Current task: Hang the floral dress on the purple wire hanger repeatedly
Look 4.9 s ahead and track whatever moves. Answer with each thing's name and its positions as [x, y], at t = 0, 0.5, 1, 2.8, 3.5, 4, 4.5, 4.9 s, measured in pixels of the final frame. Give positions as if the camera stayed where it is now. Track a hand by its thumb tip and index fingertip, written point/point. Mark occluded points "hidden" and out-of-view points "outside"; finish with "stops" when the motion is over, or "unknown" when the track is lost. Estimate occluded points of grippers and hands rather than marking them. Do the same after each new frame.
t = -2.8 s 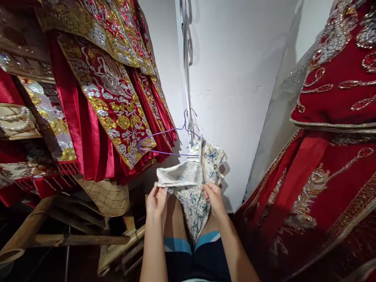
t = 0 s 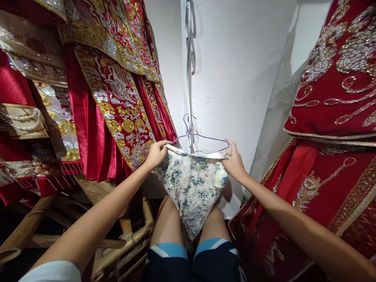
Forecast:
white floral dress: [193, 182] [194, 177] [196, 174] [187, 168] [192, 173] [191, 176] [192, 180] [193, 173]
purple wire hanger: [191, 143] [190, 139] [190, 138] [188, 134] [189, 148] [191, 147] [193, 148] [188, 148]
left hand: [167, 147]/[173, 144] [164, 138]/[162, 141] [171, 140]/[170, 146] unknown
right hand: [221, 159]/[222, 141] [225, 144]/[224, 152] unknown

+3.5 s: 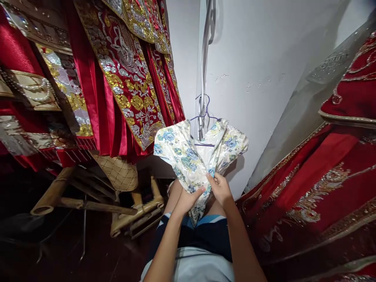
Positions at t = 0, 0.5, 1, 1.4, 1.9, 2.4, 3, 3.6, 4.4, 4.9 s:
white floral dress: [200, 157] [199, 160] [200, 164] [201, 156] [200, 154] [202, 159] [202, 161] [204, 161] [203, 176] [203, 178]
left hand: [206, 187]/[197, 171] [205, 189]/[194, 172] [184, 180]/[171, 173] [203, 186]/[202, 178] [204, 186]/[207, 187] [205, 189]/[207, 191] [205, 124]/[206, 127] [172, 158]/[176, 163] [241, 190]/[251, 194] unknown

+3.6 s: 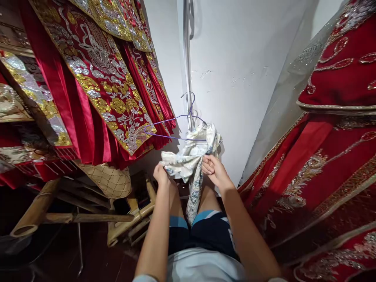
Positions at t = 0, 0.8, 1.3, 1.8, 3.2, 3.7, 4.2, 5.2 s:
white floral dress: [196, 159] [195, 175] [195, 177] [196, 178] [197, 161] [202, 159] [196, 155] [192, 163]
purple wire hanger: [183, 128] [183, 128] [183, 128] [183, 128] [194, 122] [193, 121] [195, 117] hidden
left hand: [164, 159]/[168, 164] [229, 186]/[239, 189] unknown
right hand: [204, 156]/[208, 164] [209, 170]/[214, 178] unknown

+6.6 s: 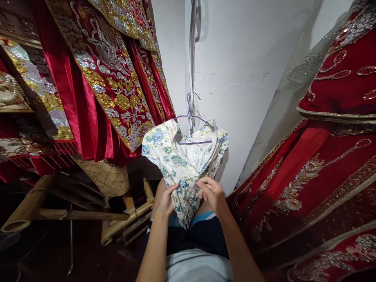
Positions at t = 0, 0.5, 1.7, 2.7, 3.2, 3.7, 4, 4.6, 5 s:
white floral dress: [186, 166] [187, 165] [188, 158] [189, 150] [197, 161] [200, 192] [197, 198] [203, 192] [182, 171]
left hand: [178, 184]/[179, 182] [182, 187]/[186, 185] [196, 185]/[197, 189] [162, 111]/[164, 115] [166, 164]/[167, 166] [209, 176]/[210, 179] [202, 174]/[206, 165] [184, 184]/[176, 190] [155, 155]/[153, 158]
right hand: [198, 181]/[197, 186] [201, 175]/[203, 186] [195, 143]/[195, 148] [193, 147]/[195, 153] [203, 165]/[204, 173] [206, 163]/[198, 174] [208, 158]/[202, 173] [214, 179]/[214, 181] [198, 136]/[196, 133]

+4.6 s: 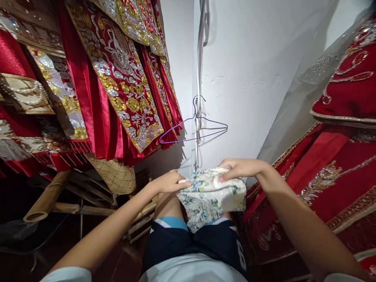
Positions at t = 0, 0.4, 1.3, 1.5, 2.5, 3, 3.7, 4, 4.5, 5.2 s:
white floral dress: [209, 194] [187, 172] [197, 172] [195, 168] [202, 158] [201, 155] [157, 201] [162, 193] [191, 149] [193, 157]
purple wire hanger: [195, 128] [195, 128] [195, 128] [204, 127] [199, 123] [195, 118] [160, 154] [175, 151] [197, 117] [198, 129]
left hand: [189, 186]/[181, 191] [162, 155]/[159, 159] [169, 140]/[171, 139] [172, 135]/[177, 129] [173, 122]/[173, 124] [178, 121]/[175, 124] [191, 123]/[194, 126] [201, 134]/[205, 132] [191, 167]/[192, 162] [200, 191]/[193, 178]
right hand: [220, 182]/[220, 184] [204, 138]/[203, 135] [216, 143]/[222, 148] [215, 144]/[218, 148] unknown

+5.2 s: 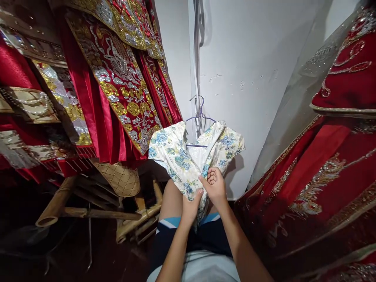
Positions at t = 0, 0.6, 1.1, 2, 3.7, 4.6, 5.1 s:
white floral dress: [195, 157] [199, 158] [196, 161] [196, 154] [210, 162] [203, 196] [199, 175]
left hand: [204, 190]/[196, 178] [210, 193]/[207, 182] [199, 187]/[196, 182] [206, 181]/[207, 183] [175, 164]/[175, 170] [200, 163]/[204, 161] [180, 174]/[172, 173]
right hand: [199, 177]/[206, 176] [210, 178]/[209, 177] [215, 177]/[213, 181] [208, 171]/[207, 177] [227, 168]/[227, 174] [200, 183]/[195, 176] [214, 137]/[211, 132]

